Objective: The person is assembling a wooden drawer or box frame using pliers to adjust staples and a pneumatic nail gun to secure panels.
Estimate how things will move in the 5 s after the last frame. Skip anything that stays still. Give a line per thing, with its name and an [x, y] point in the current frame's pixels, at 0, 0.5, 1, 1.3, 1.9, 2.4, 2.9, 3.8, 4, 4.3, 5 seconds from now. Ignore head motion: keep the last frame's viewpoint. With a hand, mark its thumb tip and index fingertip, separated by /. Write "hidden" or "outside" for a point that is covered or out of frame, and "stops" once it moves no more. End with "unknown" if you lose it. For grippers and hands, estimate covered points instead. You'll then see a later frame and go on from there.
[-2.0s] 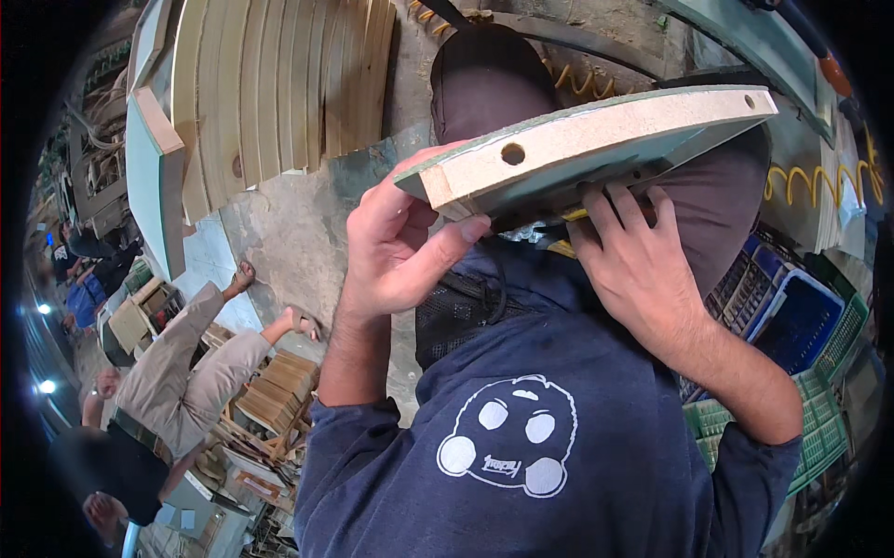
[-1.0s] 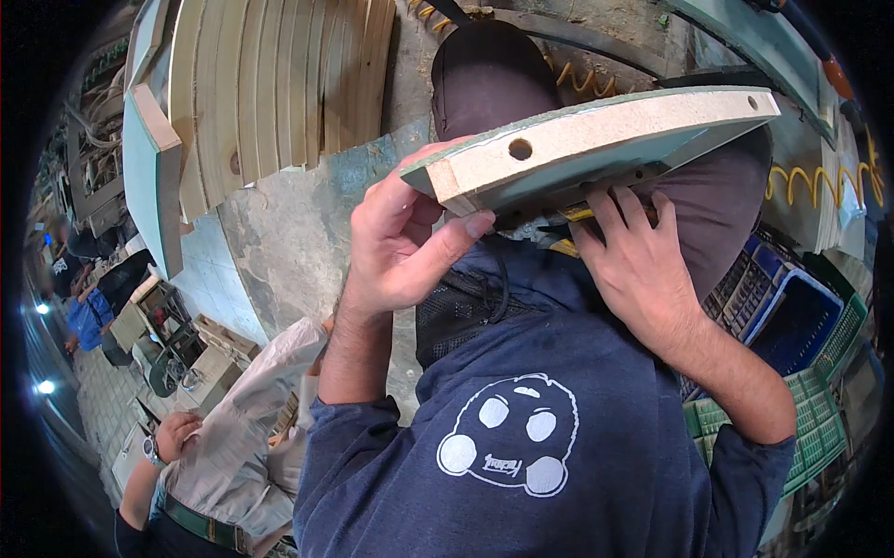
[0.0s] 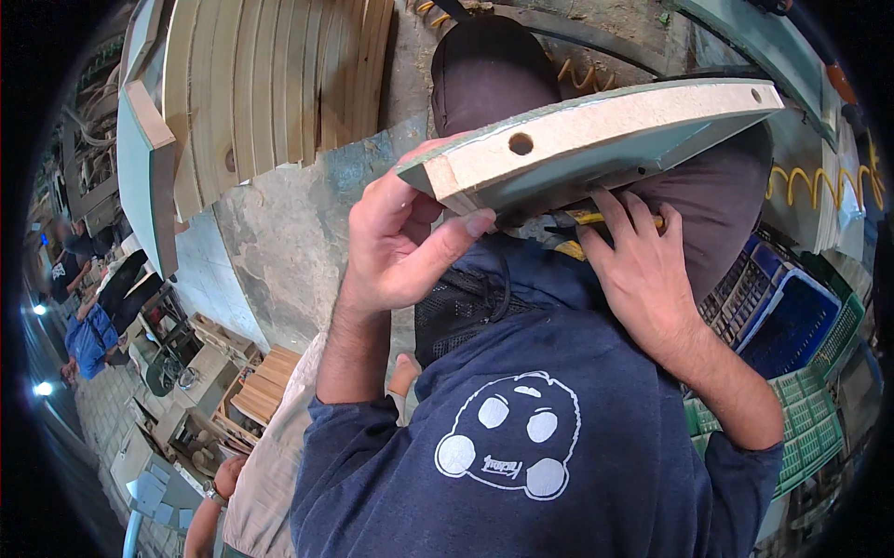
shallow wooden frame with green panel: [595, 155] [594, 157] [593, 158] [605, 161] [596, 158] [592, 153] [582, 146] [566, 130] [558, 124] [553, 122] [503, 50]
yellow-handled cutting pliers: [570, 233] [569, 231] [568, 233] [564, 234] [563, 243] [560, 252] [558, 247] [557, 238] [560, 238] [565, 241] [738, 210]
left hand: [479, 227]/[467, 141] [481, 232]/[475, 149] [480, 234]/[473, 150] [494, 231]/[497, 147] [487, 226]/[485, 145] [486, 215]/[470, 136] [483, 205]/[464, 135] [469, 193]/[440, 115] [476, 201]/[433, 115] [475, 207]/[424, 117] [381, 172]/[317, 100]
right hand: [602, 256]/[598, 231] [599, 253]/[594, 227] [598, 256]/[595, 229] [596, 259]/[590, 232] [592, 269]/[595, 258] [588, 284]/[585, 268] [586, 278]/[587, 261] [581, 263]/[585, 245] [582, 261]/[586, 245] [588, 267]/[589, 250] [717, 249]/[708, 219]

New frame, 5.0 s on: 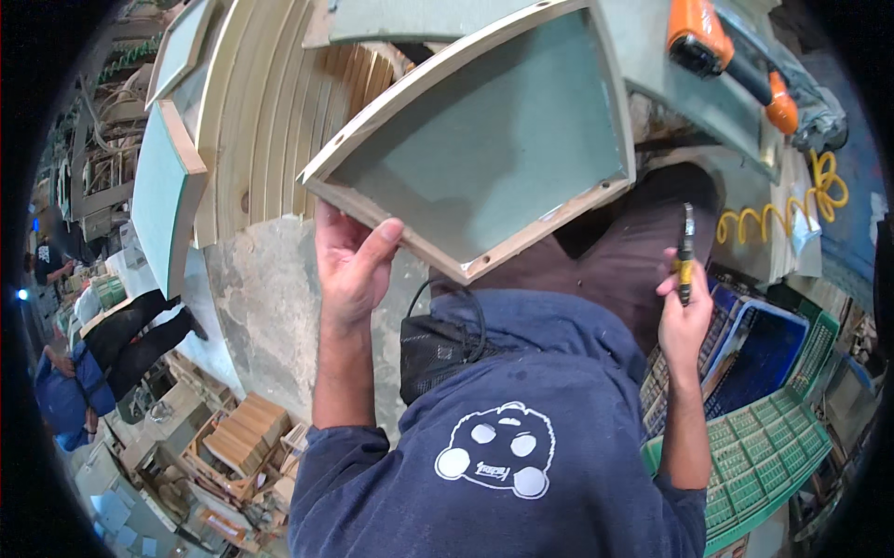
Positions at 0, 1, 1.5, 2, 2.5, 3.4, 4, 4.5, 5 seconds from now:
shallow wooden frame with green panel: [489, 139] [550, 119] [553, 142] [562, 142] [533, 177] [505, 159] [486, 243] [486, 296] [504, 318]
yellow-handled cutting pliers: [686, 257] [681, 247] [681, 254] [700, 272] [676, 218] [669, 240] [495, 305] [486, 348] [491, 359]
left hand: [391, 229]/[345, 164] [430, 161]/[391, 106] [404, 142]/[394, 124] [454, 179]/[407, 143] [474, 246]/[476, 225] [340, 214]/[376, 180] [399, 279]/[387, 220] [388, 365]/[415, 276] [427, 363]/[431, 308]
right hand: [669, 292]/[659, 268] [702, 192]/[686, 169] [702, 208]/[683, 185] [693, 233]/[696, 204] [613, 241]/[630, 197] [687, 220]/[667, 189] [535, 329]/[514, 307] [520, 375]/[502, 347] [526, 393]/[510, 364]

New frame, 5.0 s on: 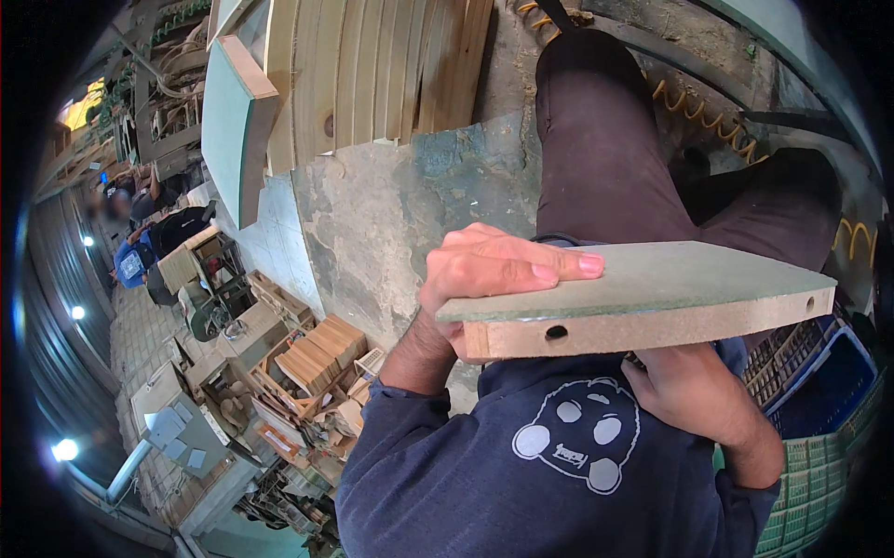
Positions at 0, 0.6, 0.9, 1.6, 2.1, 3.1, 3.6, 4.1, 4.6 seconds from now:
shallow wooden frame with green panel: [643, 297] [646, 301] [638, 285] [662, 207] [668, 233] [675, 262] [678, 266] [681, 267] hidden
yellow-handled cutting pliers: [598, 328] [602, 345] [604, 353] [648, 288] [650, 293] [652, 303] stops
left hand: [538, 336]/[555, 268] [544, 306]/[558, 287] [529, 316]/[546, 270] [427, 189]/[496, 136] [473, 177]/[549, 150] [514, 177]/[579, 157] [520, 177]/[587, 160] [527, 176]/[593, 162] unknown
right hand: [627, 374]/[618, 338] [631, 358]/[613, 333] [637, 366]/[624, 341] [698, 310]/[700, 301] [697, 313]/[700, 301] [698, 323]/[701, 312] stops

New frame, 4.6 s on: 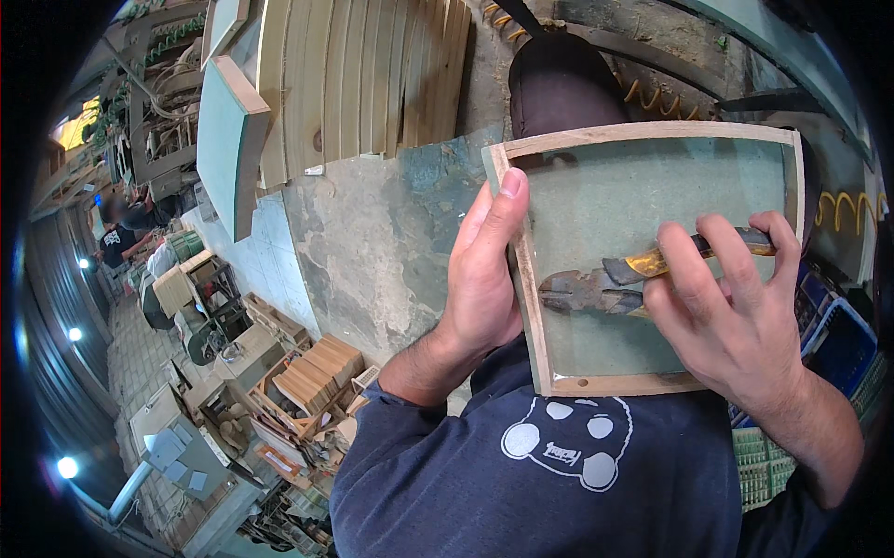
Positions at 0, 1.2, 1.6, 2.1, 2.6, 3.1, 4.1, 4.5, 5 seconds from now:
shallow wooden frame with green panel: hidden [656, 250] [658, 258] [637, 231] [580, 156] [580, 157] [582, 98] [600, 108] [565, 107]
yellow-handled cutting pliers: [633, 280] [631, 287] [633, 293] [670, 293] [615, 272] [605, 272] [579, 293] [606, 246] [727, 221]
right hand: [680, 300]/[680, 286] [679, 306]/[681, 291] [677, 313]/[682, 298] [717, 322]/[714, 294] [619, 332]/[629, 310] [599, 337]/[595, 275] [606, 305]/[599, 274] [608, 264]/[595, 239] [662, 249]/[682, 226]

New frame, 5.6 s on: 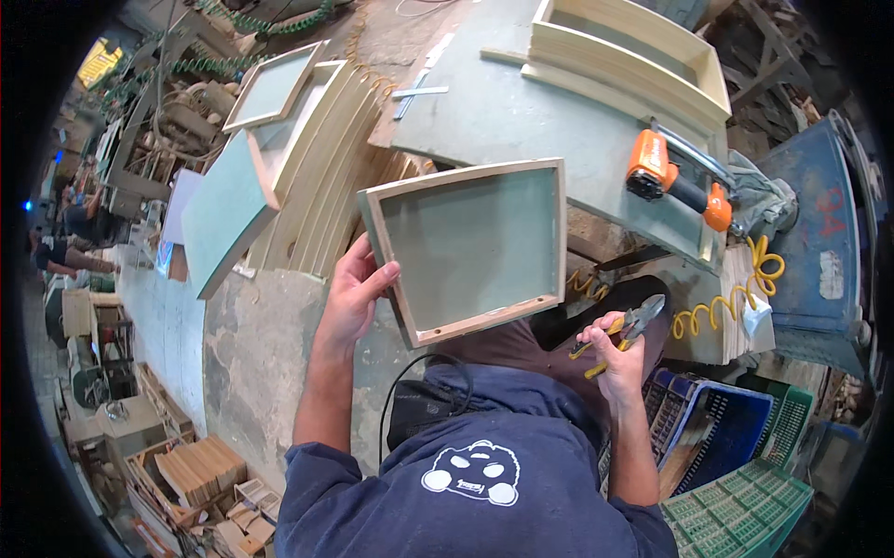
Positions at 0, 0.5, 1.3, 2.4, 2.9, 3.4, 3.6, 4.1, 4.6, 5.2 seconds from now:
shallow wooden frame with green panel: [472, 248] [526, 245] [528, 284] [524, 273] [448, 223] [510, 171] [491, 159] [550, 144] [510, 129] [453, 212]
yellow-handled cutting pliers: [620, 332] [682, 305] [650, 278] [638, 285] [668, 296] [704, 332] [707, 315] [656, 312] [611, 212] [564, 138]
left hand: [395, 264]/[394, 227] [426, 285]/[431, 249] [448, 289]/[460, 252] [442, 283]/[439, 245] [364, 228]/[386, 214] [425, 168]/[446, 162] [405, 165]/[430, 157] [419, 162]/[443, 150] [416, 250]/[362, 178] [339, 220]/[366, 201]
right hand: [594, 328]/[603, 323] [651, 291]/[663, 269] [620, 280]/[629, 260] [627, 263]/[630, 247] [660, 299]/[663, 286] [679, 344]/[687, 327] [673, 337]/[681, 323] [644, 344]/[645, 339] [553, 187]/[555, 174] unknown

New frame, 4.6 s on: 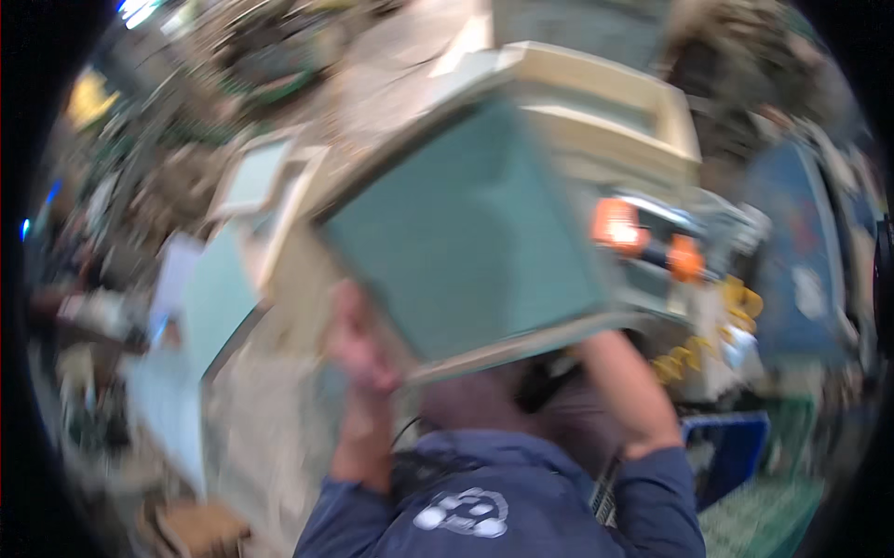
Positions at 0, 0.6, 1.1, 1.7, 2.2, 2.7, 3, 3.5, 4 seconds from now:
shallow wooden frame with green panel: [468, 237] [427, 305] [449, 354] [487, 380] [467, 380] [469, 397] [470, 403] [468, 408] [484, 419]
yellow-handled cutting pliers: [568, 296] [523, 223] [523, 223] [523, 223] [523, 223] hidden hidden hidden hidden
orange-handled scissors: hidden hidden [866, 279] [651, 425] [500, 479] [482, 491] [481, 496] [490, 499] [495, 502]
left hand: [395, 357]/[341, 293] [325, 323]/[347, 302] [369, 346]/[362, 319] [416, 382]/[413, 353] [378, 425]/[362, 383] [380, 451]/[375, 424] [402, 472]/[390, 427] [410, 478]/[392, 442] [409, 485]/[415, 459]
right hand: [517, 271]/[518, 257] [873, 260]/[872, 251] [864, 281]/[871, 268] [682, 421]/[665, 394] [490, 514]/[495, 464] [465, 503]/[481, 472] [465, 507]/[479, 478] [474, 512]/[487, 483] [481, 517]/[493, 487]

